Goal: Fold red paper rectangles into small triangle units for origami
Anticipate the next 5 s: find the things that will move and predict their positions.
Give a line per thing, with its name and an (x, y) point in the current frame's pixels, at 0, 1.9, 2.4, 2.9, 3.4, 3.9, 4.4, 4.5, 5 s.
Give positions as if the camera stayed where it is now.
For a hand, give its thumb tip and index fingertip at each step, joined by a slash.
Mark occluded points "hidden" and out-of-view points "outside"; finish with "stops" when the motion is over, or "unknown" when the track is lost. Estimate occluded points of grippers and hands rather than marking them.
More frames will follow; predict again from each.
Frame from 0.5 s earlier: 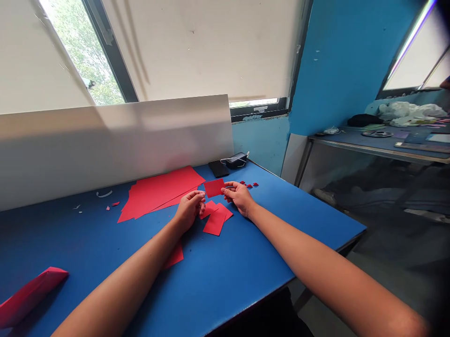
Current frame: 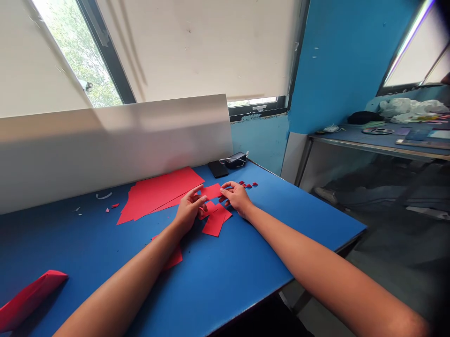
small red paper rectangle: (212, 191) (212, 192) (216, 193) (210, 196) (198, 210) (199, 214) (195, 216) (195, 215) (199, 216)
right hand: (219, 189)/(221, 188) (217, 192)/(217, 187) (219, 192)/(218, 187) (214, 196)/(212, 192) (204, 210)/(202, 207) (212, 208)/(205, 209) (200, 215)/(200, 213) (201, 215)/(198, 214) (202, 212)/(200, 214)

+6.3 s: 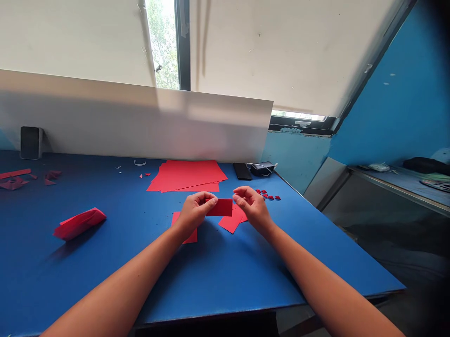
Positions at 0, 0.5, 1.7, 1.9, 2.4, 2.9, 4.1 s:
small red paper rectangle: (220, 207) (221, 214) (224, 219) (225, 218) (224, 217) (210, 204) (221, 187)
left hand: (219, 199)/(217, 202) (219, 203)/(218, 208) (224, 210)/(223, 213) (220, 208)/(220, 212) (227, 209)/(225, 211) (207, 194)/(205, 198) (214, 180)/(212, 185)
right hand: (235, 196)/(234, 194) (228, 203)/(230, 210) (225, 211)/(226, 214) (227, 209)/(228, 213) (224, 209)/(225, 211) (231, 201)/(231, 206) (224, 180)/(227, 184)

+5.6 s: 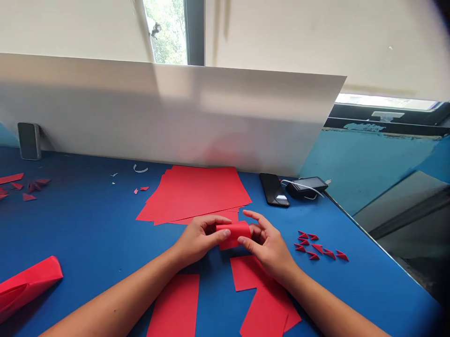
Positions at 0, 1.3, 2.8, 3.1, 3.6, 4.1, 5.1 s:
small red paper rectangle: (233, 234) (229, 242) (230, 254) (234, 250) (233, 251) (224, 233) (229, 240)
left hand: (231, 232)/(233, 225) (229, 227)/(223, 203) (233, 242)/(233, 246) (232, 237)/(231, 242) (234, 239)/(233, 243) (226, 225)/(224, 229) (222, 219)/(228, 211)
right hand: (240, 237)/(243, 213) (239, 243)/(236, 234) (237, 244)/(236, 250) (243, 238)/(243, 245) (239, 240)/(238, 244) (245, 238)/(245, 227) (240, 249)/(233, 250)

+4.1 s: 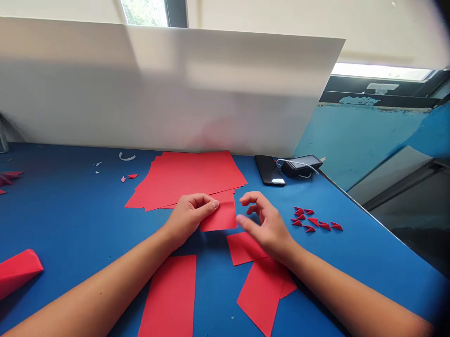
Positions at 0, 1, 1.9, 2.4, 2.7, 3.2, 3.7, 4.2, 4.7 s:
small red paper rectangle: (219, 213) (224, 218) (232, 228) (227, 242) (227, 247) (224, 251) (229, 243) (226, 248) (229, 250)
left hand: (221, 203)/(219, 209) (216, 198)/(223, 191) (227, 220)/(231, 211) (226, 225)/(234, 206) (226, 228)/(235, 207) (225, 228)/(236, 209) (228, 223)/(229, 226) (228, 225)/(226, 232) (230, 224)/(226, 231)
right hand: (241, 215)/(241, 205) (236, 226)/(229, 228) (239, 209)/(241, 216) (231, 222)/(231, 211) (230, 224)/(231, 217) (227, 225)/(236, 223) (232, 220)/(237, 216) (229, 225)/(234, 221) (230, 224)/(241, 222)

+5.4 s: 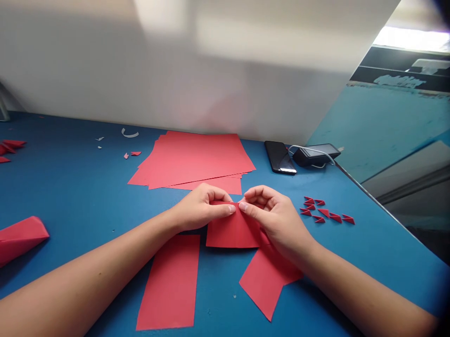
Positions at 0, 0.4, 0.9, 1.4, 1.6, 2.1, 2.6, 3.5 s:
small red paper rectangle: (235, 227) (236, 224) (237, 216) (240, 207) (239, 207) (240, 204) (243, 198) (261, 190)
left hand: (236, 209)/(234, 216) (235, 206)/(230, 213) (236, 199)/(233, 205) (238, 197)/(234, 208) (237, 196)/(238, 203) (237, 193)/(237, 202) (237, 192)/(236, 201) (232, 186)/(228, 199)
right hand: (242, 202)/(246, 199) (244, 200)/(247, 197) (247, 197)/(250, 188) (250, 194)/(253, 184) (251, 193)/(254, 185) (253, 190)/(257, 185) (257, 188)/(262, 179) (260, 185)/(270, 175)

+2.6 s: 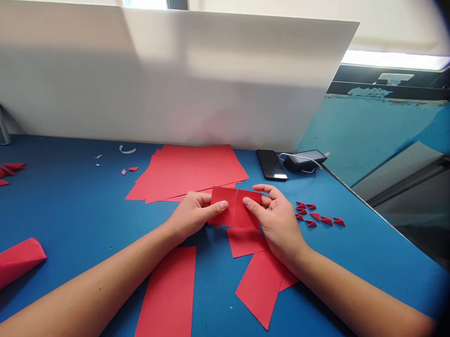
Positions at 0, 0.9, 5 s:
small red paper rectangle: (236, 208) (252, 199) (250, 233)
long red paper strip: (168, 293) (168, 293) (172, 316)
right hand: (247, 198)/(252, 189) (250, 194)/(260, 184) outside/(177, 321)

